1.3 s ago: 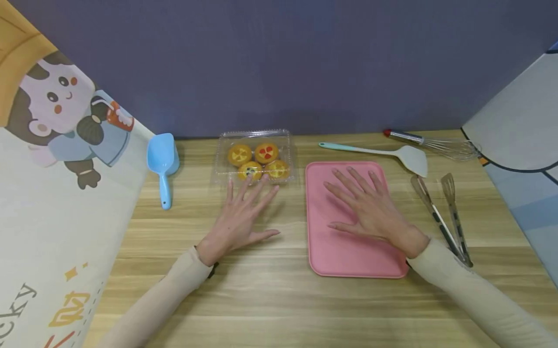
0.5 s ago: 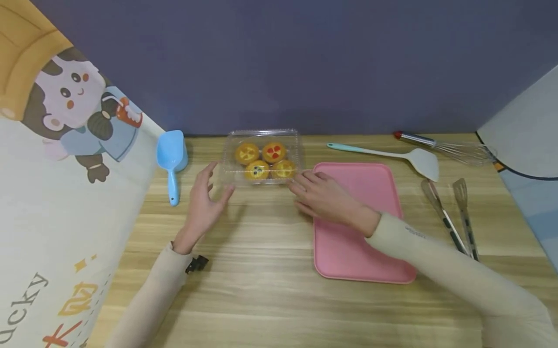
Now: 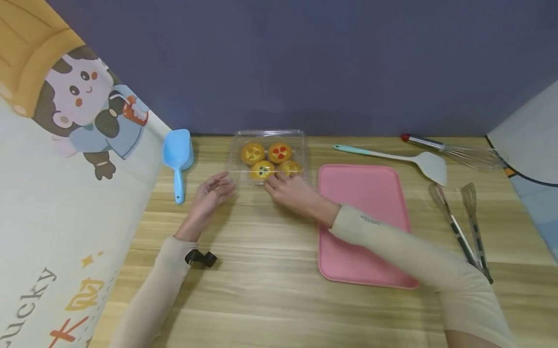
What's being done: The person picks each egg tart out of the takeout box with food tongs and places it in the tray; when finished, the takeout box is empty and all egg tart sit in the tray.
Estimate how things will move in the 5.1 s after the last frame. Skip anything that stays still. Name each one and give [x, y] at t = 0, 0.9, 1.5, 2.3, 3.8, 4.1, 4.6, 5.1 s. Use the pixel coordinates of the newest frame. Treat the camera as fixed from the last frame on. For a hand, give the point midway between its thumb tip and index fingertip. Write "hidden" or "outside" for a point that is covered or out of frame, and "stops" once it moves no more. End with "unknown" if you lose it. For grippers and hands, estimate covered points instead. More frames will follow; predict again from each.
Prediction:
clear plastic takeout box: [269, 159] [266, 162] [266, 163] [265, 165] [262, 173] [266, 181] [263, 187] [264, 194]
egg tart with yellow fruit pieces: [253, 153] [253, 153] [253, 153] [250, 161] [247, 171] [249, 181] [244, 193] [244, 200]
egg tart with blueberries: [262, 171] [262, 171] [262, 171] [259, 179] [255, 192] [257, 202] [253, 215] [252, 225]
egg tart with red fruit pieces: [280, 153] [280, 153] [280, 153] [277, 161] [273, 172] [277, 182] [274, 193] [273, 202]
egg tart with yellow fruit pieces: [290, 169] [290, 169] [290, 169] [288, 177] [283, 193] [285, 205] [283, 217] [282, 227]
left hand: [228, 180] [226, 180] [226, 180] [227, 184] [223, 181] [224, 192] [218, 207] [216, 213]
right hand: [275, 183] [269, 188] [268, 188] [268, 185] [299, 145] [306, 147] [305, 163] [305, 176]

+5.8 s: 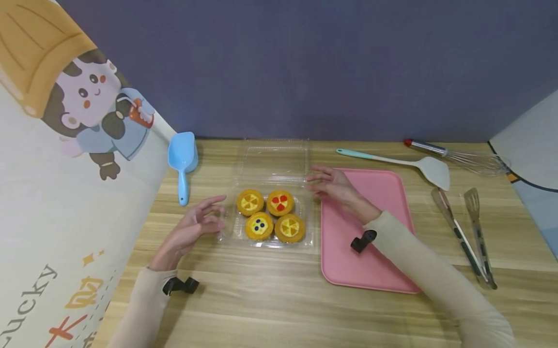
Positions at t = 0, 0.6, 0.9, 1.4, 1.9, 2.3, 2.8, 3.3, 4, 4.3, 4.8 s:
metal food tongs: [467, 234] [467, 234] [467, 234] [467, 234] [467, 234] [449, 220] [442, 206] [380, 174] [324, 191] [306, 193] [287, 193]
right hand: [313, 176] [351, 178] [405, 189] [465, 222] unknown

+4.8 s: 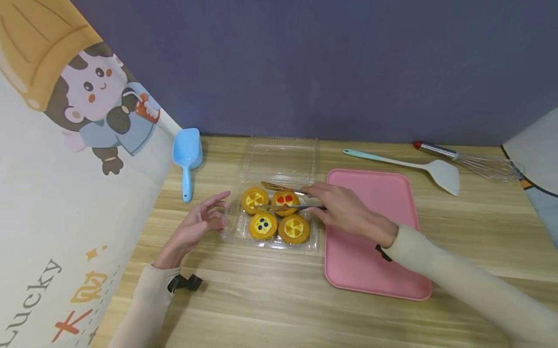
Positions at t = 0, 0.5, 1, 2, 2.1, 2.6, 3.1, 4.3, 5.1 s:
metal food tongs: [294, 197] [285, 198] [278, 200] stops
right hand: [305, 201] [296, 201] [289, 204] stops

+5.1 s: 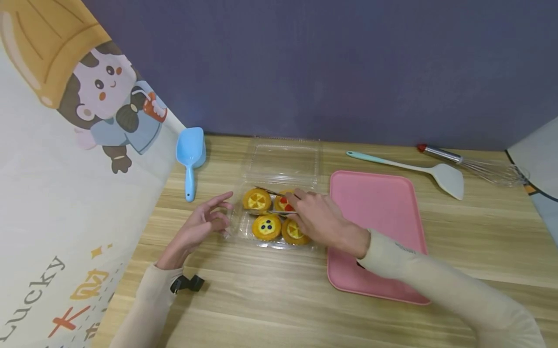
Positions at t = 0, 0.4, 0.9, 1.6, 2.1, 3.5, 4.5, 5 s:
metal food tongs: [280, 203] [288, 199] [318, 188] [378, 190] [378, 190] [379, 191] [326, 196] [305, 204]
egg tart with yellow fruit pieces: [256, 201] [266, 195] [291, 179] [353, 178] [355, 179] [355, 178] [347, 189] [347, 189]
right hand: [289, 207] [298, 204] [331, 194] [395, 198] [395, 198] [394, 197] [340, 199] [320, 202]

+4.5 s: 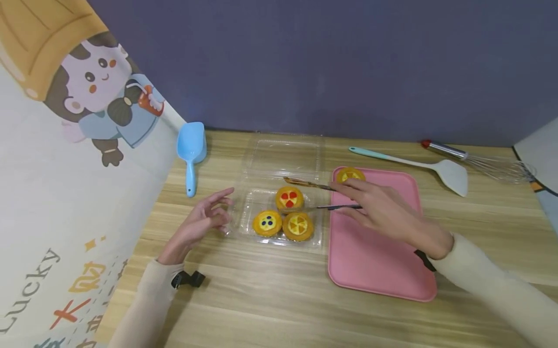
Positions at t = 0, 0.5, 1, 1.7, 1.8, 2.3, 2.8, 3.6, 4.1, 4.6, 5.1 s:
metal food tongs: [323, 196] [301, 203] [289, 216] [278, 211] [278, 210] [275, 213] [273, 214] [273, 216] [276, 214] [308, 209] [373, 204]
egg tart with blueberries: [268, 223] [268, 223] [268, 223] [256, 214] [254, 213] [253, 217] [252, 218] [251, 220] [252, 217] [280, 206] [343, 192]
right hand: [337, 200] [316, 201] [303, 215] [292, 208] [291, 207] [285, 211] [283, 212] [284, 217] [288, 217] [324, 212] [394, 209]

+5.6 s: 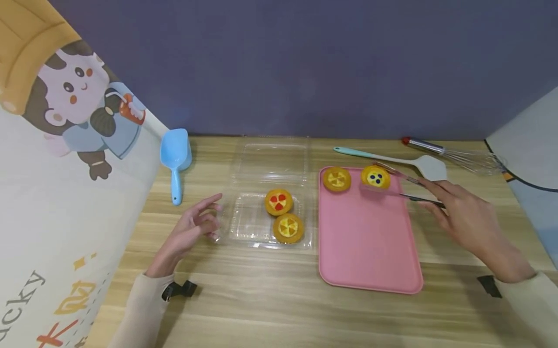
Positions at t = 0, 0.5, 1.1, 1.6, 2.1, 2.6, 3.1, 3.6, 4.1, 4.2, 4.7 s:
metal food tongs: [405, 187] [408, 188] [405, 187] [405, 187] [405, 187] [409, 187] [391, 187] [346, 187] [312, 196] [310, 196] [302, 197]
right hand: [425, 192] [428, 194] [425, 194] [425, 193] [425, 194] [426, 192] [406, 191] [364, 190] [330, 196] [327, 196] [318, 196]

